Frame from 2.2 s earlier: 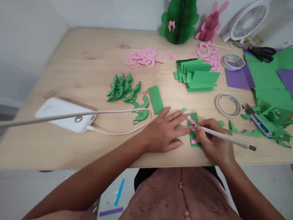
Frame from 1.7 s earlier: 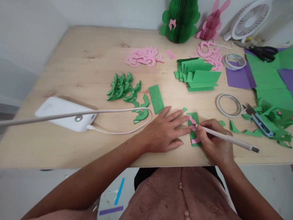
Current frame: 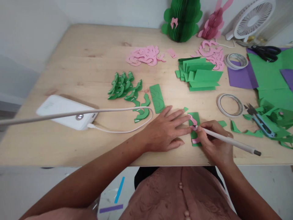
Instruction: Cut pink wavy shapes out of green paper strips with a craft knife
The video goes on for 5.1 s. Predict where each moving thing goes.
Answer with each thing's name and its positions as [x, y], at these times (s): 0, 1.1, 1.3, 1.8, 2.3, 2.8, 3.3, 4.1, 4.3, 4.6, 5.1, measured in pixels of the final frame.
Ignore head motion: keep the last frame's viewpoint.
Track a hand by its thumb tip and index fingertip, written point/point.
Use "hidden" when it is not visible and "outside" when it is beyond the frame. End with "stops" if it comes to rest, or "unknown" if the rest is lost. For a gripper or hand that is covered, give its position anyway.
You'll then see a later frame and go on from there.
white pen-style craft knife: [227, 140] [226, 139] [225, 139] [239, 136] [233, 155] [234, 137] [226, 133] stops
right hand: [198, 128]/[199, 131] [196, 129]/[197, 131] [196, 128]/[196, 131] [207, 124]/[206, 127] [207, 136]/[204, 128] [204, 126]/[203, 124] [198, 126]/[199, 130] stops

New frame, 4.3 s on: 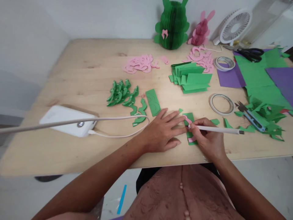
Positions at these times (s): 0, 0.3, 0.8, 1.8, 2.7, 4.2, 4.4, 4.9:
white pen-style craft knife: [215, 129] [215, 129] [216, 130] [217, 130] [217, 131] [197, 154] stops
right hand: [190, 125]/[192, 127] [190, 124]/[192, 128] [191, 124]/[193, 128] [193, 124]/[194, 128] [195, 124]/[195, 128] [195, 139]/[188, 129] stops

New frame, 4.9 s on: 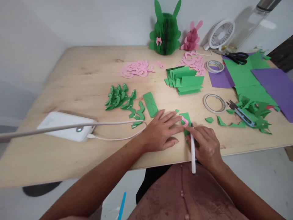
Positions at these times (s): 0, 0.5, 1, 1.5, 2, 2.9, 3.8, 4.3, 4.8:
left hand: [178, 140]/[185, 129] [178, 141]/[186, 128] [178, 140]/[186, 129] [177, 140]/[185, 129] [178, 140]/[185, 128] [177, 138]/[183, 127] [178, 147]/[184, 138] [178, 149]/[185, 140] [177, 149]/[186, 140]

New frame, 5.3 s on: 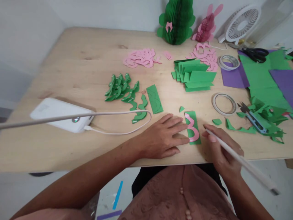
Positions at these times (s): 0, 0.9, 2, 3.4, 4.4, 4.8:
white pen-style craft knife: [239, 159] [223, 142] stops
right hand: [208, 136]/[204, 126] [195, 132]/[196, 133] stops

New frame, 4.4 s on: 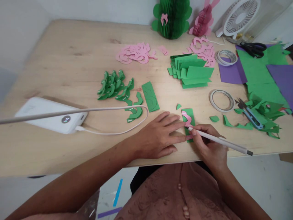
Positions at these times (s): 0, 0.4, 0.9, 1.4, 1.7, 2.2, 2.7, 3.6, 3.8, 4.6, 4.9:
white pen-style craft knife: [219, 141] [219, 140] [219, 140] [225, 141] [224, 140] [222, 140] [222, 140] [222, 142] [222, 143] [224, 145] [225, 146]
right hand: [193, 130]/[193, 130] [192, 130]/[192, 130] [193, 130]/[193, 130] [195, 131]/[196, 131] [196, 130]/[196, 130] [195, 130]/[195, 131] [195, 130]/[196, 131] [194, 131]/[195, 131] [195, 131]/[195, 131] [197, 132]/[198, 133] [197, 133]/[198, 134]

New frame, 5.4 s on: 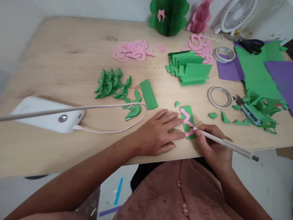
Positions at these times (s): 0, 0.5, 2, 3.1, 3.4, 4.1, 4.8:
white pen-style craft knife: [224, 143] [225, 144] [226, 148] [226, 146] [228, 145] [227, 146] [224, 152]
right hand: [196, 130]/[197, 131] [197, 131]/[198, 133] [196, 134]/[198, 137] [198, 133]/[199, 135] [198, 133]/[199, 136] [198, 133]/[199, 136] [199, 136]/[197, 132]

